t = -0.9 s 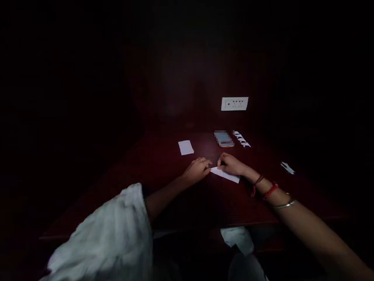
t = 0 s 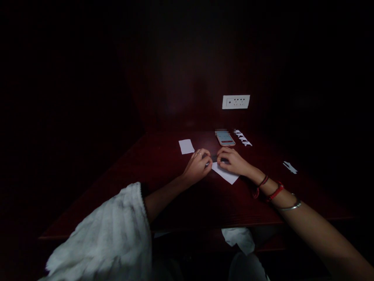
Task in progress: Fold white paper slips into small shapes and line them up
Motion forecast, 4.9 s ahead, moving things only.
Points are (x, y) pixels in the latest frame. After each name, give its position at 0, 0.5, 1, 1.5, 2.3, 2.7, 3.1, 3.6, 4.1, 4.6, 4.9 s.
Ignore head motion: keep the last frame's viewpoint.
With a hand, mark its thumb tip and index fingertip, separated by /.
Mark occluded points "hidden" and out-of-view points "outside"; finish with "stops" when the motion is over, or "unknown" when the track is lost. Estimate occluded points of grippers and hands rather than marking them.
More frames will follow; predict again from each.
white folded paper slip: (226, 173) (224, 168) (225, 171) (225, 171) (226, 164) (226, 170) (225, 170) (221, 172) (217, 167) (213, 170) (213, 170)
left hand: (211, 163)/(212, 164) (208, 161)/(209, 161) (210, 162)/(211, 162) (211, 163)/(212, 163) (204, 157)/(206, 154) (211, 172)/(218, 169) (210, 174)/(215, 170) (211, 174)/(215, 172) (210, 175)/(214, 169) (207, 171)/(212, 167) (207, 171)/(212, 168)
right hand: (220, 164)/(219, 164) (229, 158)/(228, 159) (220, 162)/(217, 161) (220, 162)/(218, 162) (226, 155)/(224, 157) (221, 161)/(218, 159) (230, 166)/(228, 159) (229, 169)/(230, 166) (223, 165)/(221, 159) (223, 170)/(217, 169) (224, 174)/(216, 171)

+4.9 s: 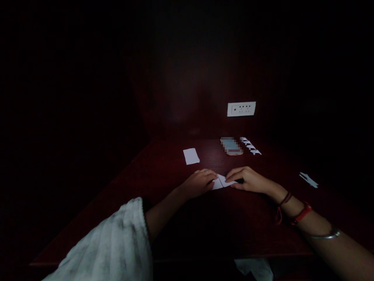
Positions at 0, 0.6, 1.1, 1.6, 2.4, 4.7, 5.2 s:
left hand: (215, 183)/(220, 179) (214, 183)/(220, 179) (214, 183)/(219, 179) (215, 183)/(222, 177) (213, 183)/(223, 177) (214, 183)/(221, 178) (218, 187)/(221, 170)
right hand: (234, 187)/(225, 183) (234, 187)/(226, 184) (234, 186)/(227, 185) (234, 186)/(226, 186) (234, 188)/(227, 187) (241, 181)/(243, 185) (230, 183)/(228, 178)

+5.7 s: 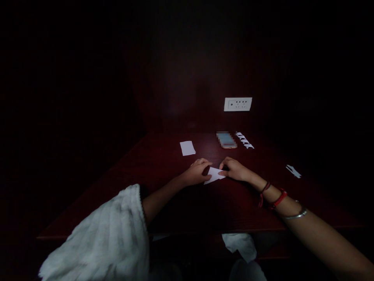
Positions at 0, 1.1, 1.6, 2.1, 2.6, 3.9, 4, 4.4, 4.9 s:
white folded paper slip: (214, 175) (214, 177) (215, 179) (209, 169) (204, 162) (212, 162) (211, 160) (215, 175) (212, 177)
left hand: (212, 177)/(214, 164) (212, 166)/(215, 167) (212, 167)/(214, 169) (204, 160)/(206, 162) (196, 154)/(198, 157) (208, 162)/(210, 161) (208, 163)/(209, 162) (208, 177)/(211, 176) (212, 178)/(210, 170)
right hand: (220, 173)/(220, 170) (219, 167)/(217, 168) (219, 169)/(218, 170) (225, 165)/(225, 167) (231, 160)/(228, 160) (221, 162)/(217, 162) (222, 161)/(218, 161) (227, 170)/(217, 172) (221, 174)/(219, 172)

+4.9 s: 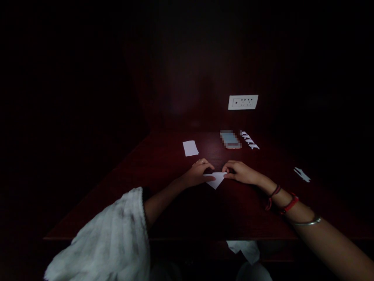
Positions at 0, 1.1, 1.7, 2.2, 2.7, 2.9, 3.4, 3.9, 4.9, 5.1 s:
left hand: (215, 180)/(214, 171) (214, 174)/(217, 174) (214, 176)/(218, 178) stops
right hand: (225, 176)/(223, 174) (224, 173)/(220, 174) (226, 175)/(223, 177) (232, 178)/(227, 178) (226, 178)/(219, 179) (226, 177)/(219, 179) (234, 173)/(227, 177) (236, 171)/(226, 173) (238, 175)/(230, 177) (234, 173)/(226, 174)

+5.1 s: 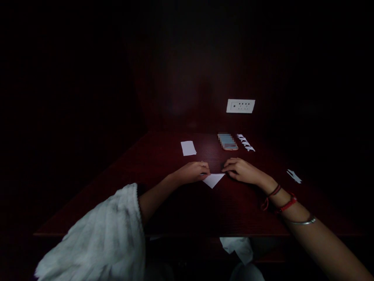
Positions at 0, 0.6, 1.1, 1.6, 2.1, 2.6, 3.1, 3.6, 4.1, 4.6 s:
white folded paper slip: (213, 180) (215, 177) (220, 176) (219, 176) (220, 176) (222, 176) (221, 176) (219, 177) (219, 177) (214, 173)
left hand: (208, 176)/(211, 177) (212, 180)/(213, 176) (214, 181)/(220, 176) (214, 180)/(219, 176) (213, 178)/(219, 176) (215, 179)/(221, 176) (214, 180)/(221, 175) (215, 177)/(221, 173) (213, 177)/(220, 172) (208, 175)/(217, 170)
right hand: (229, 173)/(222, 173) (223, 174)/(217, 174) (221, 172)/(221, 172) (221, 171)/(221, 172) (220, 170)/(222, 172) (221, 168)/(223, 171) (225, 174)/(221, 174) (227, 177)/(222, 176) (237, 181)/(236, 184) (226, 175)/(219, 173)

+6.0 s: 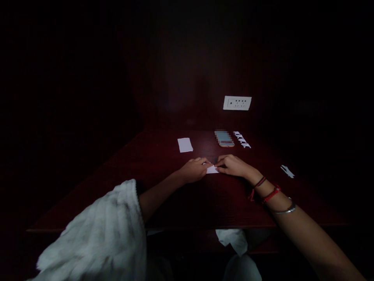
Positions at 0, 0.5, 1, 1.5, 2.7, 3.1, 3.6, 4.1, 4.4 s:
right hand: (219, 170)/(215, 168) (218, 168)/(217, 167) (218, 164)/(219, 166) (217, 164)/(219, 166) (220, 166)/(222, 168) (221, 167)/(222, 170) (223, 168)/(224, 171) (224, 169)/(226, 171) (225, 169)/(227, 172)

